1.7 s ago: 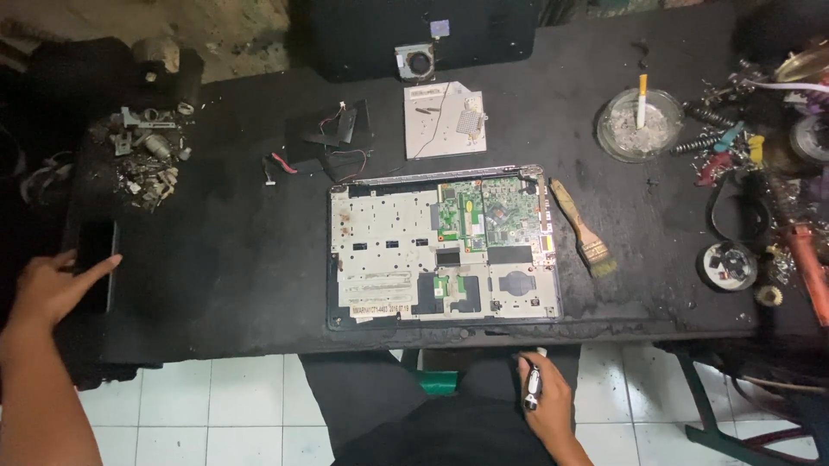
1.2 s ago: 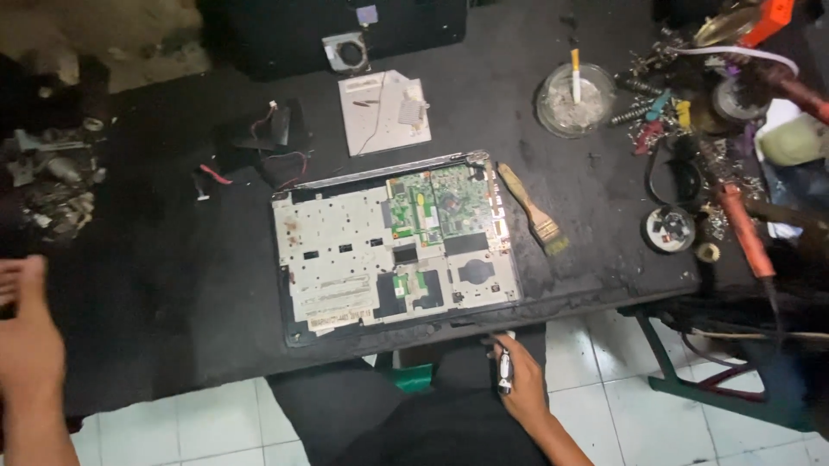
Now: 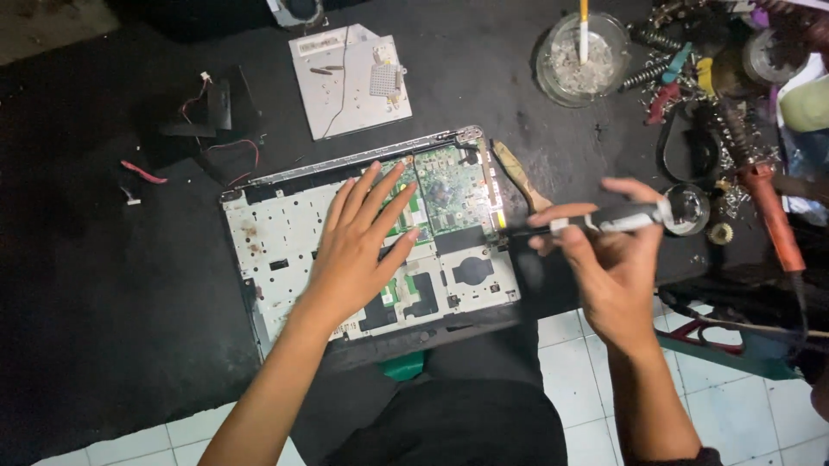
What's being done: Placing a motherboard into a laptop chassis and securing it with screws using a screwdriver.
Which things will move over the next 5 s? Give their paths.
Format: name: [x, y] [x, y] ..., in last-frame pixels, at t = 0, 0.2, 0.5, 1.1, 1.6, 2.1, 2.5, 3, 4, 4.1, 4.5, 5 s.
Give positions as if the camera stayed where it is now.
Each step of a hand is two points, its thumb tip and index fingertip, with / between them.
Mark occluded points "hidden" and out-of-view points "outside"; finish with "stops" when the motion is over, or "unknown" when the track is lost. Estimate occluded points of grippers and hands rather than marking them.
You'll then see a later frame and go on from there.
black and white screwdriver: [598, 223] [566, 180] [563, 264] [502, 388] stops
small silver heatsink plate: [385, 80] [385, 80] [385, 80] [385, 80] [385, 80] [388, 83] [390, 74] [396, 77] [439, 199] stops
left hand: [416, 232]/[417, 183] [415, 231]/[417, 183] [416, 238]/[414, 186] [385, 215]/[393, 204] [332, 88]/[335, 82] [382, 89]/[400, 62] [394, 82]/[406, 61] [416, 77]/[403, 62] [448, 188]/[454, 190] [451, 191]/[456, 193] [459, 201]/[461, 184] [458, 280]/[448, 213]
right hand: [568, 227]/[605, 186] [536, 197]/[626, 135] [539, 283]/[593, 220] [491, 380]/[480, 349] [488, 369]/[483, 338] [486, 370]/[480, 338] stops

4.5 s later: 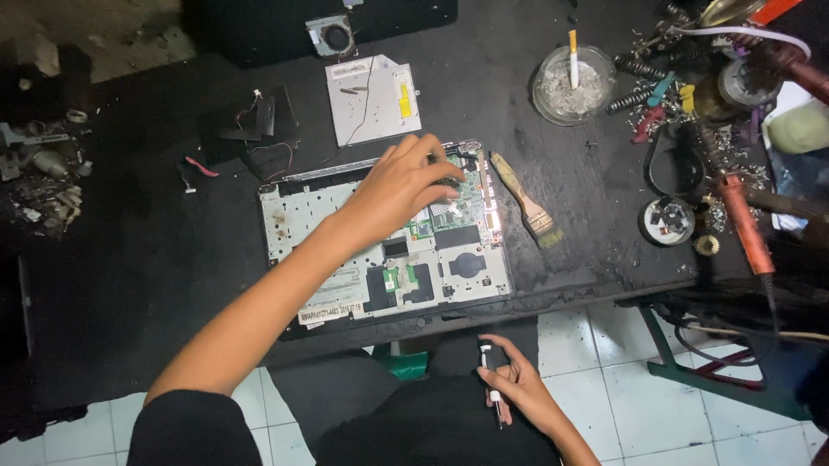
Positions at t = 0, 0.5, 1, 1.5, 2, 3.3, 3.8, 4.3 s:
left hand: [455, 197]/[458, 185] [451, 266]/[445, 208] [447, 254]/[445, 206] stops

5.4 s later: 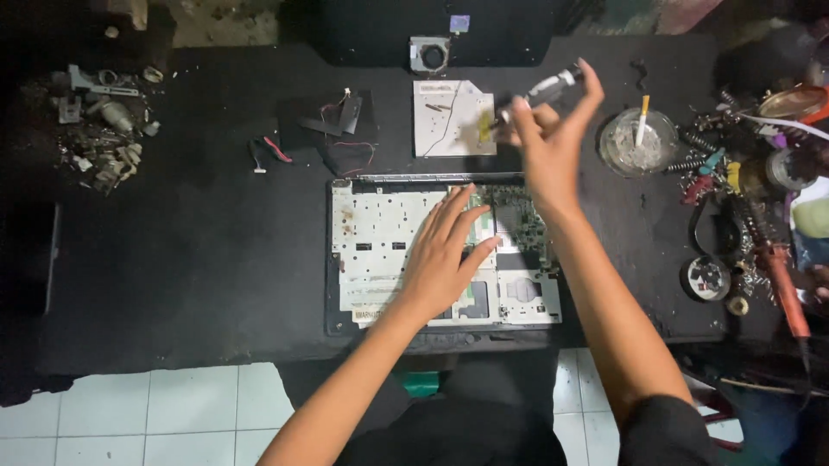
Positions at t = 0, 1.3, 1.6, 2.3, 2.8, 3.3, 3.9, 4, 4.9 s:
black and white screwdriver: [534, 98] [508, 90] [513, 92] [553, 210] [548, 225] [551, 226] [547, 228] [541, 232] [587, 230]
left hand: [495, 241]/[488, 206] [492, 239]/[487, 213] [490, 239]/[487, 215] [489, 238]/[492, 227] [482, 235]/[486, 231] [482, 235]/[485, 232] [480, 234]/[484, 231] [479, 233]/[484, 229] [518, 260]/[527, 231]
right hand: [519, 104]/[577, 68] [494, 91]/[544, 57] [502, 89]/[555, 54] [533, 214]/[612, 186] [526, 230]/[610, 216] [520, 225]/[617, 212] [516, 225]/[611, 213] [510, 231]/[606, 214] [561, 236]/[638, 225]

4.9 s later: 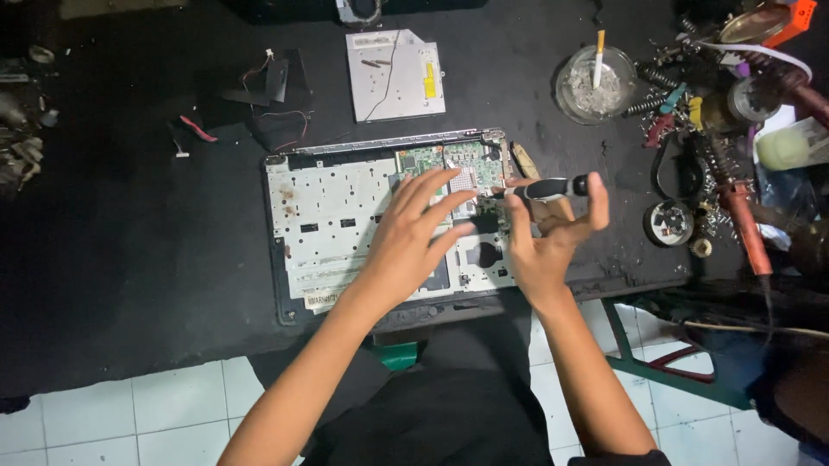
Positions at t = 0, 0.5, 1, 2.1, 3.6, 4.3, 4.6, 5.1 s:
black and white screwdriver: [540, 189] [524, 193] [516, 195] [504, 204] [511, 198] [503, 190] [505, 182] [502, 190]
right hand: [516, 198]/[591, 178] [501, 200]/[562, 178] [494, 202]/[551, 181] [486, 206]/[539, 185] [489, 202]/[546, 183] [487, 200]/[530, 167] [486, 199]/[530, 156] [491, 204]/[523, 163]

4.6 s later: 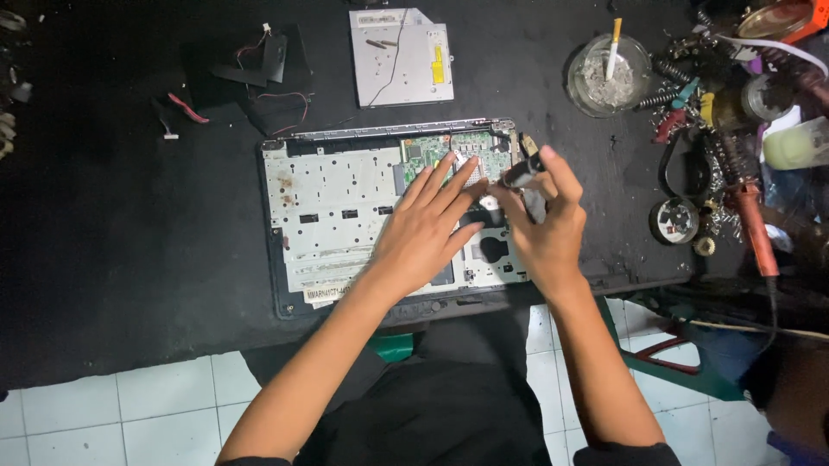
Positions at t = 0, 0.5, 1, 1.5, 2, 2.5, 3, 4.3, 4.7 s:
black and white screwdriver: [518, 173] [515, 182] [530, 190] [522, 187] [520, 193] [523, 189] [517, 190] stops
right hand: [496, 190]/[548, 147] [501, 196]/[541, 154] [496, 197]/[563, 167] [492, 198]/[550, 163] [493, 203]/[548, 170] [498, 199]/[553, 169] [508, 203]/[555, 174] [516, 204]/[548, 176] [509, 204]/[552, 172]

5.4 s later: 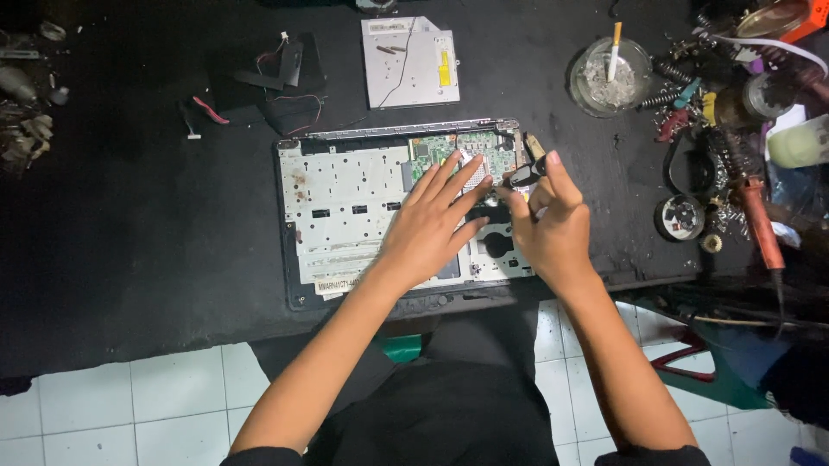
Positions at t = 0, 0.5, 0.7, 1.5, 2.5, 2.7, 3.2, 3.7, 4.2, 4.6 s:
black and white screwdriver: [523, 175] [524, 174] [515, 175] [451, 46] [546, 170] [545, 172] [514, 200] [546, 114] [504, 119] [486, 132]
left hand: [490, 221]/[494, 183] [490, 222]/[494, 183] [490, 221]/[493, 182] [480, 221]/[473, 197] [478, 201]/[478, 180] [476, 198]/[478, 187] [471, 201]/[474, 195] [494, 224]/[479, 185] [492, 227]/[476, 197] [489, 227]/[477, 198]
right hand: [514, 194]/[557, 159] [513, 195]/[553, 156] [510, 196]/[539, 153] [436, 56]/[486, 12] [525, 174]/[602, 152] [518, 180]/[599, 155] [485, 200]/[559, 184] [513, 123]/[606, 81] [490, 140]/[539, 97] [468, 152]/[519, 108]

